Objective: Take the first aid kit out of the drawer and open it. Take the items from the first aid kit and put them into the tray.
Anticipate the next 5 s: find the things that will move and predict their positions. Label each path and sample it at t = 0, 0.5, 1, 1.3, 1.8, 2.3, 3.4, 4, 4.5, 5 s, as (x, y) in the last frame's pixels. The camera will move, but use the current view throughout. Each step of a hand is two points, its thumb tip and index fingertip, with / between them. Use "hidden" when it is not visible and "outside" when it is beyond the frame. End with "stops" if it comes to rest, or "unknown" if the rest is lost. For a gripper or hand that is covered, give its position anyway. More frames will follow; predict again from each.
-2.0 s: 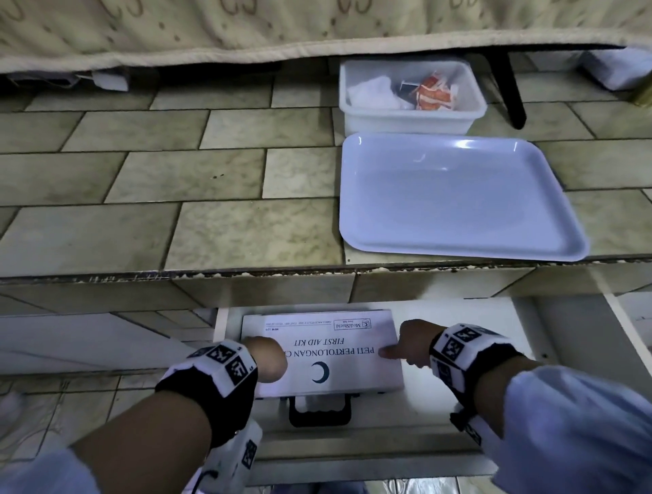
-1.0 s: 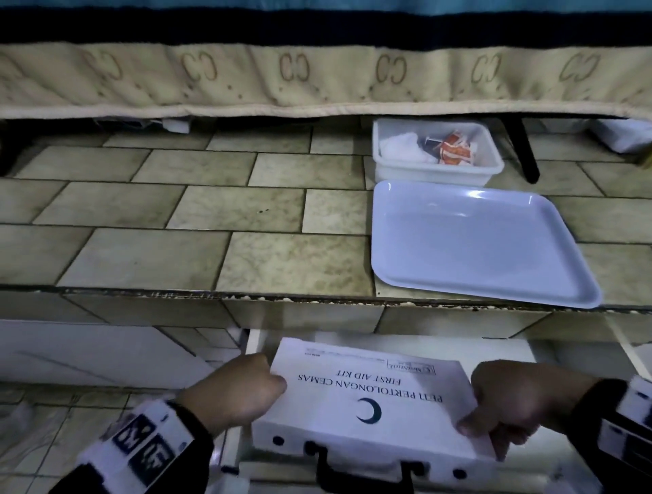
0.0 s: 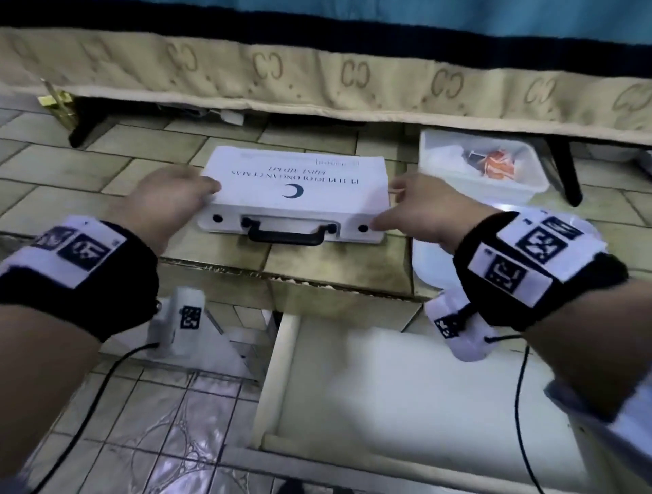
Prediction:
white first aid kit case: (295, 194) (289, 192) (289, 192) (289, 192) (302, 170) (324, 147) (313, 134) stops
white drawer: (428, 402) (464, 417) (500, 368) (420, 345) hidden hidden hidden hidden hidden hidden
clear plastic container lid: (481, 160) (481, 160) (481, 160) (481, 160) (481, 160) (481, 160) (487, 128) (540, 69) (557, 131) (570, 179)
white plastic tub of supplies: (481, 170) (481, 170) (481, 170) (481, 170) (481, 170) (481, 170) (470, 152) (491, 152) (498, 134) (505, 112)
left hand: (224, 178)/(220, 183) outside/(334, 436) (335, 344)/(331, 350) (234, 222)/(231, 229) (244, 160)/(246, 173) (247, 73)/(256, 78) (431, 165)/(447, 161) (437, 175)/(436, 177) unknown
right hand: (369, 220)/(382, 196) outside/(481, 485) (430, 384)/(448, 384) (383, 232)/(376, 247) (367, 172)/(355, 192) (409, 85)/(398, 96) (448, 119)/(473, 133) (614, 19)/(593, 35) unknown

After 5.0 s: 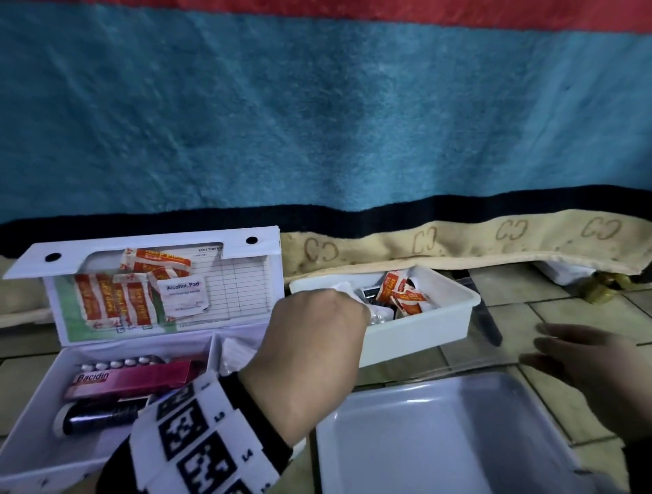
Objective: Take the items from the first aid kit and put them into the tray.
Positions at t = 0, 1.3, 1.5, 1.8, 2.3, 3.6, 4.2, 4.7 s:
white first aid kit case: (153, 346) (186, 351) (187, 345) (166, 346) (168, 355) (170, 343) (169, 353) (169, 354)
white plastic tub of supplies: (392, 316) (345, 373) stops
blue tape roll: (172, 413) (172, 413) (172, 413) (189, 401) (227, 375) hidden (345, 431) (345, 431)
black tube with white cap: (102, 416) (102, 416) (102, 416) (102, 416) (102, 416) (114, 416) (247, 390) outside
left hand: (320, 418)/(333, 379) (115, 437)/(84, 359) (103, 463)/(95, 376) (64, 476)/(36, 475) (61, 473)/(48, 476) (61, 480)/(45, 477) (64, 481)/(47, 479) (65, 484)/(51, 479)
right hand: (539, 346)/(537, 331) (311, 349)/(311, 365) (176, 402)/(184, 403) (149, 411)/(159, 400) (229, 391)/(224, 390) (122, 410)/(127, 399) (271, 397)/(279, 394) outside

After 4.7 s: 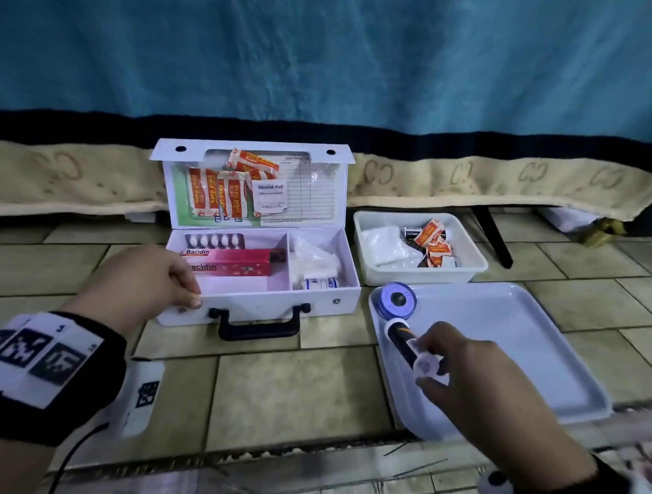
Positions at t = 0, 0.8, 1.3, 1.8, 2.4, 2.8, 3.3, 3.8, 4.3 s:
white first aid kit case: (259, 239) (255, 229) (254, 231) (257, 237) (259, 236) (256, 225) (254, 226) (255, 223) (256, 234)
black tube with white cap: (410, 346) hidden hidden (404, 359) stops
pink Bacidin box: (226, 262) (217, 261) (216, 259) (500, 281) (501, 295) (552, 297) stops
blister pack of white pills: (215, 240) (215, 240) (215, 240) (215, 240) (215, 240) (215, 240) (212, 246) (208, 252) (463, 263)
left hand: (199, 311)/(195, 302) (206, 307)/(194, 297) (203, 309)/(193, 300) (231, 293)/(236, 294) (203, 308)/(191, 300) (204, 299)/(190, 297) (200, 296)/(193, 294) (204, 297)/(190, 296) (224, 292)/(234, 293)
right hand: (416, 364)/(422, 354) (261, 264)/(258, 266) (269, 260)/(252, 269) (522, 328)/(519, 318) (462, 320)/(459, 307) (234, 269)/(235, 247) unknown

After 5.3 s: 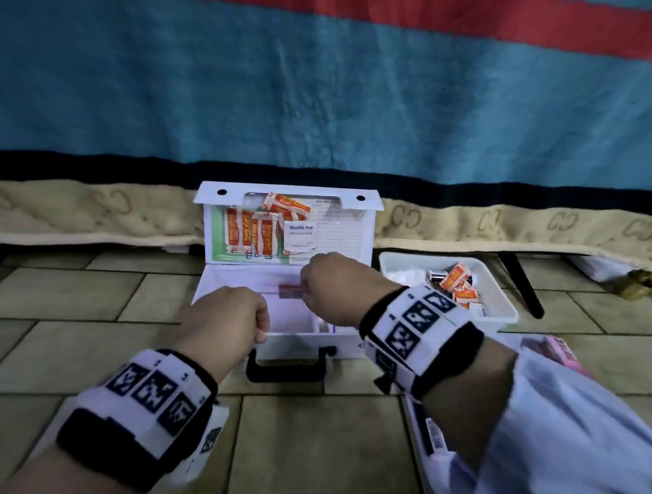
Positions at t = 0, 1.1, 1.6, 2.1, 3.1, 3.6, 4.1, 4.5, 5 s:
small reddish-brown packet: (292, 291) (497, 312) (491, 362) hidden hidden hidden hidden hidden hidden
wrapped bandage roll with blue label: (346, 325) (346, 325) (346, 325) (346, 325) (342, 307) (493, 358) (489, 358) (484, 359) (479, 360)
small white gauze roll: hidden hidden hidden hidden hidden (347, 316) (347, 316) (344, 322) (463, 383)
left hand: (249, 324)/(261, 332) (256, 332)/(261, 335) stops
right hand: (309, 285)/(308, 286) (494, 319)/(506, 319) (497, 364)/(497, 377) (364, 313)/(353, 312) (340, 311)/(333, 304) (475, 334)/(485, 330) (363, 302)/(367, 313) (336, 320)/(355, 338) (463, 403)/(450, 396)

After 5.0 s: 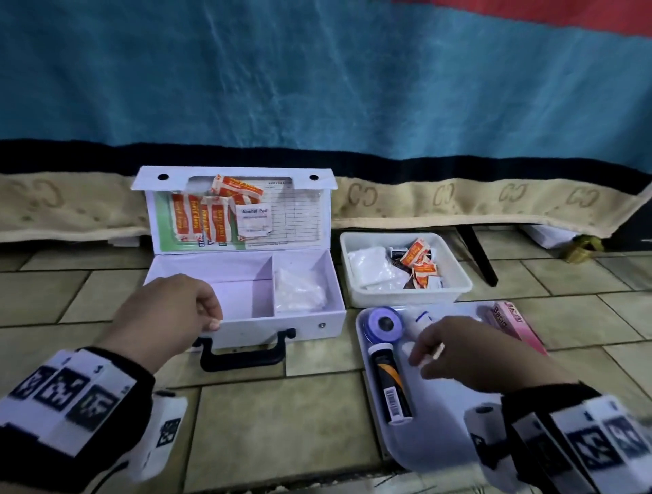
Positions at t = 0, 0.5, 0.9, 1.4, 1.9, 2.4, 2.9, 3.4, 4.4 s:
clear bag of cotton swabs: (298, 289) (298, 289) (286, 283) (282, 281) (290, 276) (376, 200) (495, 383) hidden hidden
white square gauze pack: hidden hidden hidden hidden hidden (299, 292) (299, 292) (299, 292) (466, 387)
right hand: (421, 372)/(408, 368) (302, 305)/(307, 316) (276, 306)/(298, 332) (283, 305)/(305, 316) (284, 302)/(299, 294) (366, 241)/(369, 204) (515, 403)/(515, 413) (296, 293)/(313, 303) (495, 408)/(476, 406)

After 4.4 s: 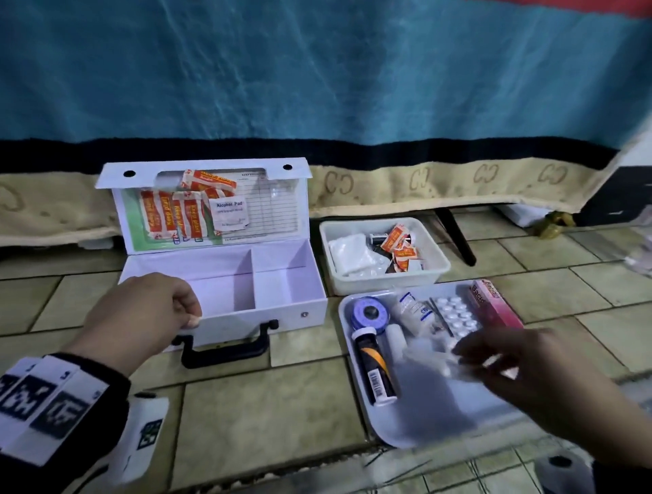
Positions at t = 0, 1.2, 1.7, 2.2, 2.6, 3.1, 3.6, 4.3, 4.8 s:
white first aid kit case: (219, 255) (214, 249) (212, 245) (213, 247) (367, 227) stops
white alcohol pad sachet with plaster: (229, 213) (229, 213) (227, 219) (250, 148) (438, 263) (481, 311) (437, 295) (435, 295) (437, 301)
orange adhesive plaster: (210, 180) (210, 180) (207, 193) (251, 106) (477, 227) (570, 293) (501, 332) (522, 353) (526, 352)
left hand: (193, 319)/(193, 321) (176, 313)/(191, 315) (180, 308)/(188, 312) (182, 315)/(188, 317) (427, 255)/(420, 244) (497, 305)/(497, 288) (441, 289)/(450, 289) (439, 289)/(448, 288) (441, 297)/(451, 297)
right hand: (472, 380)/(452, 378) (240, 196)/(230, 176) (230, 193)/(228, 197) (260, 127)/(273, 144) (452, 256)/(466, 277) (527, 302)/(527, 302) (488, 346)/(496, 362) (515, 368)/(522, 389) (519, 364)/(521, 360)

